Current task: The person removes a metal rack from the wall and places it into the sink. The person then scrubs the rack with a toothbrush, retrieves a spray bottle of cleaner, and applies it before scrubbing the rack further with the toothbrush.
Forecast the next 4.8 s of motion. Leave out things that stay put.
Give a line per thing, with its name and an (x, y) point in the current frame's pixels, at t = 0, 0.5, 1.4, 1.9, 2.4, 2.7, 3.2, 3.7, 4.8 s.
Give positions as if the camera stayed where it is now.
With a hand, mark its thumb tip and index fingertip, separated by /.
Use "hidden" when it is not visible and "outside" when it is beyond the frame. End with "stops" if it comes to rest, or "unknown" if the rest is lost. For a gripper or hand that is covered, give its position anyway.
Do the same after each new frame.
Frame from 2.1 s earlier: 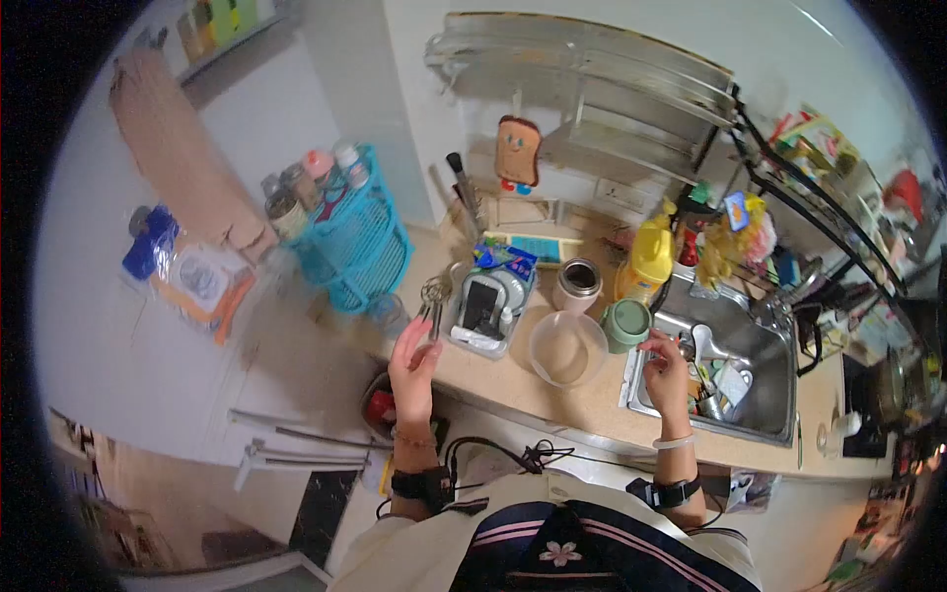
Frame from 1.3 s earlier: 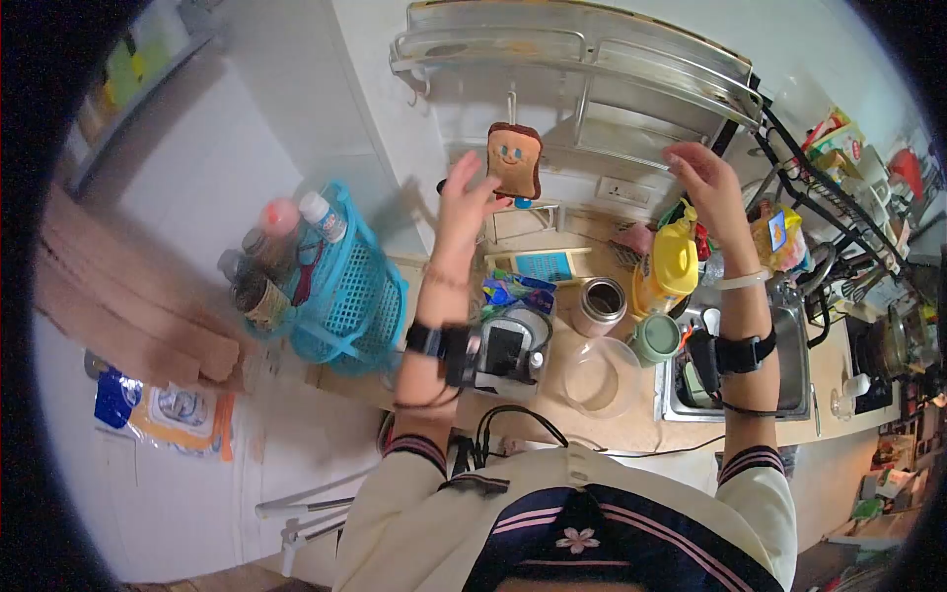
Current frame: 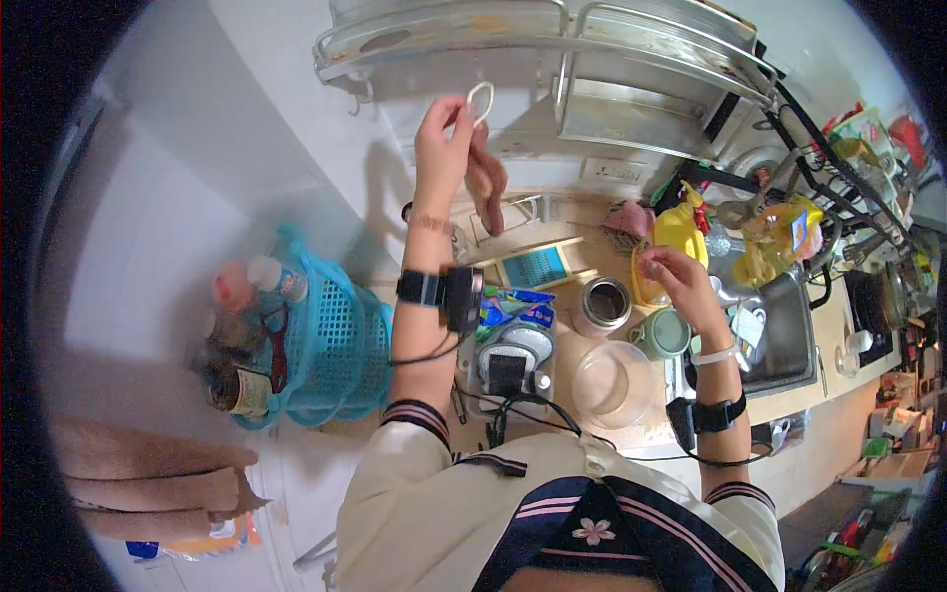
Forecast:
toast-shaped sponge: (485, 181) (506, 243) stops
long metal rack: (565, 37) (565, 37) (566, 18) outside outside outside (868, 301) (828, 475) (819, 397)
left hand: (467, 108)/(468, 107) (494, 142)/(456, 114) (433, 25)/(438, 33) outside outside outside (886, 410)/(878, 363) (787, 476)/(791, 471) (768, 381)/(770, 383)
right hand: (653, 267)/(645, 258) (712, 186)/(717, 161) (712, 39)/(723, 35) (783, 29)/(795, 30) (861, 92)/(872, 87) unknown

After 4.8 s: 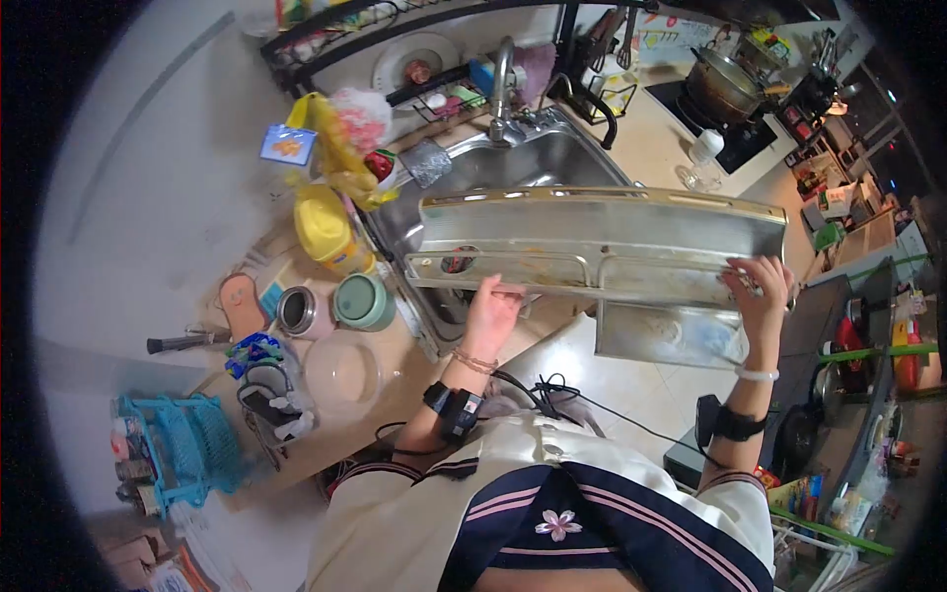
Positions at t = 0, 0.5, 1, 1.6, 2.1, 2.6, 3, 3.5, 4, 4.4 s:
long metal rack: (596, 252) (560, 193) (531, 184) (526, 186) (542, 171) (520, 185) stops
left hand: (495, 278)/(506, 277) (488, 257)/(489, 258) (475, 252)/(475, 247) (477, 252)/(477, 248) (490, 245)/(488, 242) (488, 241)/(482, 235) stops
right hand: (727, 276)/(736, 265) (660, 159)/(660, 145) (615, 136)/(613, 127) (617, 148)/(613, 138) (594, 115)/(591, 109) (493, 124)/(491, 123) (496, 130)/(499, 135) (507, 133)/(500, 136) stops

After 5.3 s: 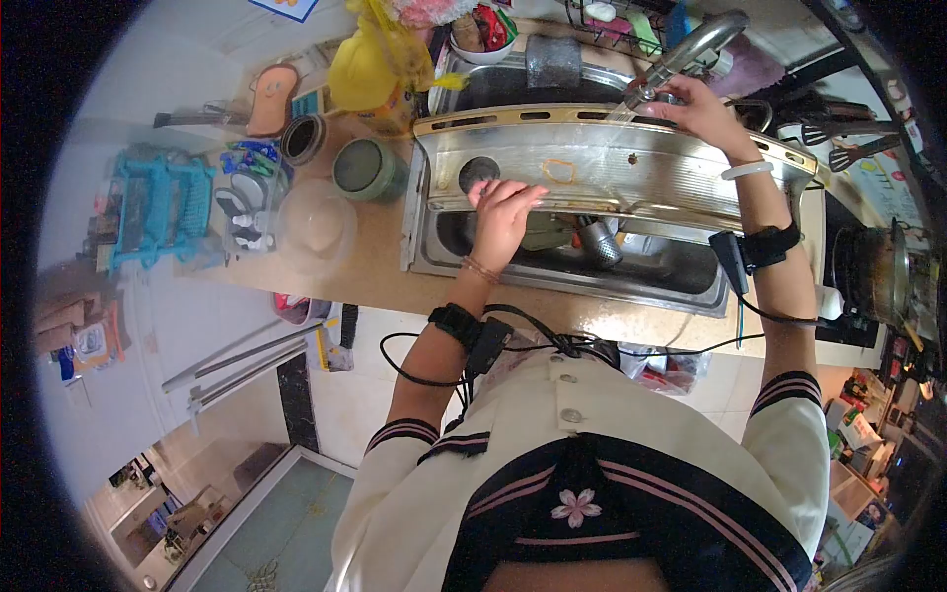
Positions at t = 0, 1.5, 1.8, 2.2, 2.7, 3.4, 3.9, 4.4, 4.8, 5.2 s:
curved chrome faucet: (687, 50) (687, 50) (687, 50) (687, 50) (699, 58) (749, 94) stops
left hand: (530, 201)/(544, 190) (481, 202)/(485, 186) (422, 227)/(420, 208) (435, 218)/(432, 197) (495, 199)/(501, 191) (502, 191)/(499, 168) (570, 160)/(594, 123) (571, 164)/(594, 130) (594, 151)/(630, 115) (625, 347)/(680, 351)
right hand: (648, 107)/(641, 90) (674, 103)/(664, 96) (668, 104)/(672, 95) (677, 104)/(660, 92) (649, 114)/(643, 88) (742, 143)/(727, 115) (667, 101)/(661, 97) (674, 97)/(675, 101) (670, 90)/(669, 89) (641, 87)/(637, 82)

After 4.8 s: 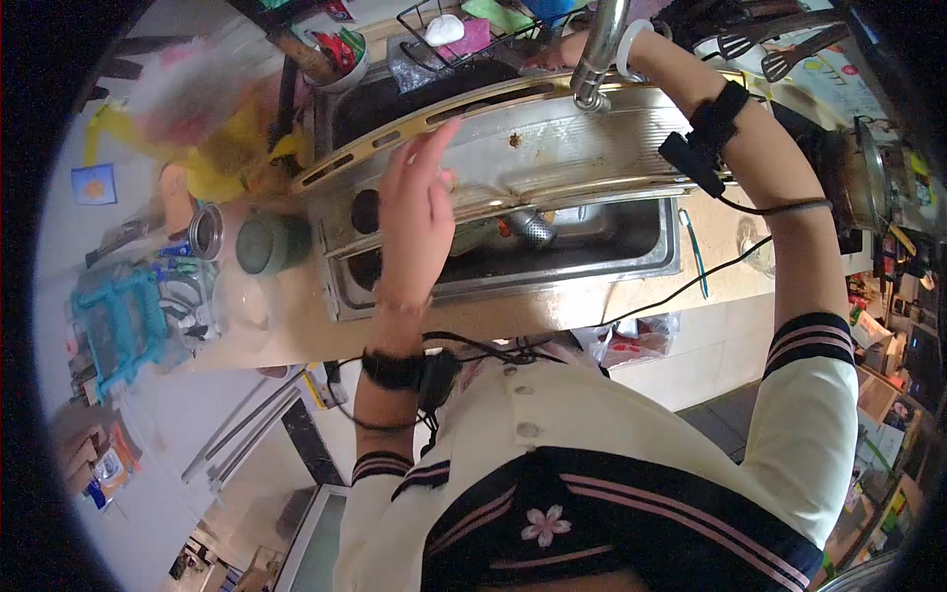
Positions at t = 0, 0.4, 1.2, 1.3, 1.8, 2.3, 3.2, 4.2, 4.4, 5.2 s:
blue toothbrush: (694, 253) (694, 253) (694, 253) (694, 253) (694, 253) (691, 242) (693, 247) (684, 250) (681, 253) (746, 234)
curved chrome faucet: (607, 33) (607, 33) (607, 33) (607, 33) (607, 33) (609, 33) (598, 28) (631, 33) (640, 34) (588, 30)
left hand: (432, 171)/(452, 115) (374, 499)/(394, 527) (457, 174)/(485, 112) (521, 165)/(526, 97) (586, 122)/(558, 85) (605, 116)/(588, 91) (594, 109)/(580, 96) (631, 117)/(622, 107) (639, 119)/(632, 107) (578, 117)/(555, 102)
right hand: (541, 44)/(543, 43) (508, 54)/(505, 48) (784, 158)/(776, 127) (790, 197)/(788, 166) (716, 276)/(723, 268) (698, 273)/(704, 269) (694, 275)/(701, 268) (686, 283)/(693, 271) (684, 286)/(691, 276) (740, 261)/(748, 255)

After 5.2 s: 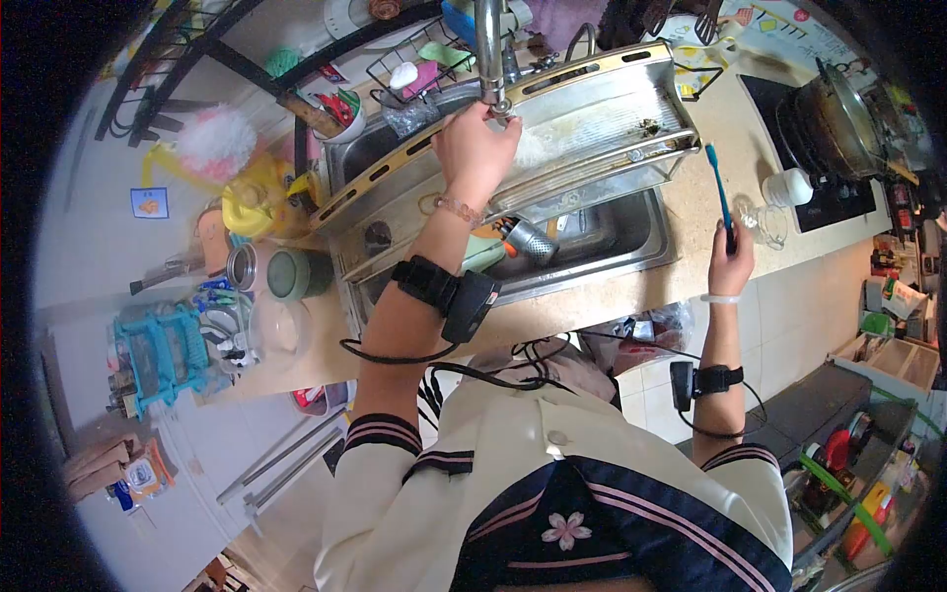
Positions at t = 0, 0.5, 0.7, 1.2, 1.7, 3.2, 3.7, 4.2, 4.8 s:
blue toothbrush: (721, 195) (734, 211) (733, 234) (722, 238) (717, 248) (688, 246) (680, 248) (681, 229) (686, 266)
small white hook: hidden hidden hidden hidden hidden (627, 158) (614, 186) (601, 215) (581, 218)
left hand: (518, 121)/(499, 115) (474, 103)/(482, 107) (505, 91)/(512, 89) (525, 99)/(526, 98) (490, 80)/(504, 74) (641, 161)/(627, 147) (628, 177)/(629, 170) (593, 220)/(605, 213) (547, 256)/(565, 250)
right hand: (721, 225)/(729, 217) (726, 240)/(732, 234) (722, 263)/(729, 257) (712, 269)/(719, 263) (708, 275)/(713, 269) (678, 267)/(675, 258) (672, 271)/(669, 262) (662, 253)/(657, 245) (669, 291)/(667, 281)

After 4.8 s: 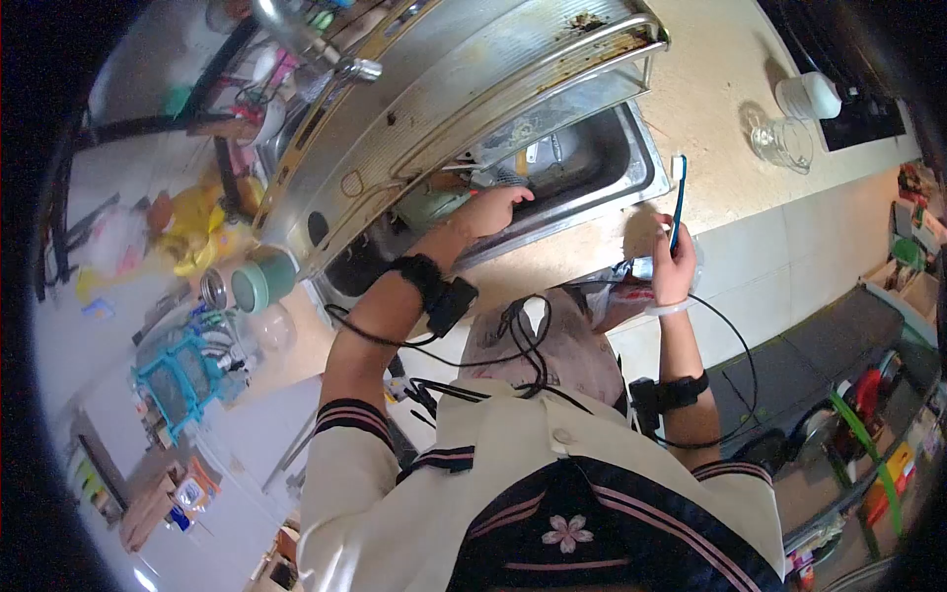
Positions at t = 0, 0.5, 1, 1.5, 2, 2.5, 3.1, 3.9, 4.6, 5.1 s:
blue toothbrush: (679, 203) (744, 297) (736, 306) (723, 304) (719, 280) (692, 263) (512, 297) (436, 301) (534, 144) (436, 66)
small white hook: (542, 151) hidden hidden hidden (570, 160) (522, 207) (387, 254) hidden hidden hidden
left hand: (507, 203)/(529, 193) (550, 169)/(546, 170) (544, 168)/(539, 171) (543, 156)/(537, 159) (569, 171)/(570, 165) (517, 214)/(529, 181) (387, 253)/(393, 244) (373, 266)/(370, 248) (315, 303)/(319, 274) (342, 227)/(342, 204)
right hand: (660, 234)/(657, 221) (709, 299)/(710, 289) (705, 311)/(703, 302) (695, 313)/(694, 305) (713, 311)/(700, 297) (685, 317)/(680, 300) (523, 351)/(526, 334) (451, 338)/(463, 322) (564, 226)/(578, 193) (468, 42)/(487, 35)

